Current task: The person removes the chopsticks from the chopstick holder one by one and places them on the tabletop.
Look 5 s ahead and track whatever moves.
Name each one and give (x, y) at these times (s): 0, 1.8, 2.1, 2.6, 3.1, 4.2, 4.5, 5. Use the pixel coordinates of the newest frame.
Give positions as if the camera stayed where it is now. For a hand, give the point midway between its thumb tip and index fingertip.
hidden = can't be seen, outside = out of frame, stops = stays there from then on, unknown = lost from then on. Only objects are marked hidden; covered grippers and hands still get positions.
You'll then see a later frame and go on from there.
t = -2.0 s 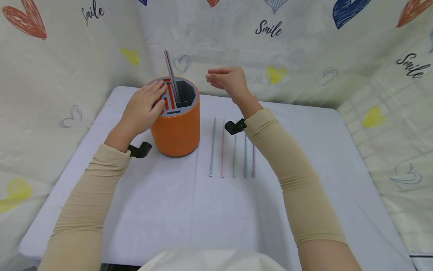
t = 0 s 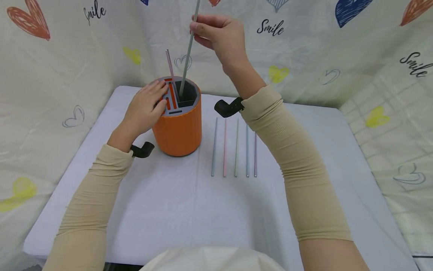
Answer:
pale green chopstick: (190, 45) hidden (264, 143) (263, 147) stops

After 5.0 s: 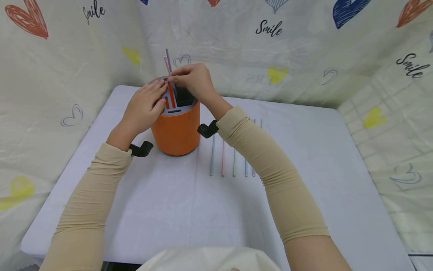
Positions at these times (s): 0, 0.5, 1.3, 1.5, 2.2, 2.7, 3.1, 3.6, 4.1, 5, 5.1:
pink chopstick: (170, 81) (189, 54) (267, 76) (270, 92) (272, 140) (268, 144) stops
right hand: (175, 75) (195, 38) (284, 46) (281, 73) (278, 121) (276, 127) (275, 127) (247, 87) (202, 68) (173, 63) (174, 59)

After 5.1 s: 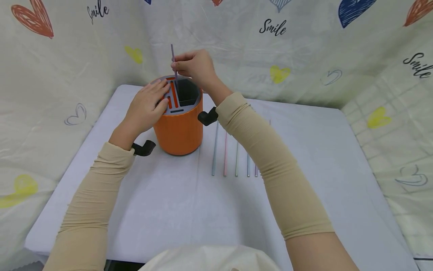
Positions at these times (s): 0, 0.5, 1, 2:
purple chopstick: (176, 72) (193, 45) (247, 51) hidden
right hand: (177, 59) (205, 6) outside unknown

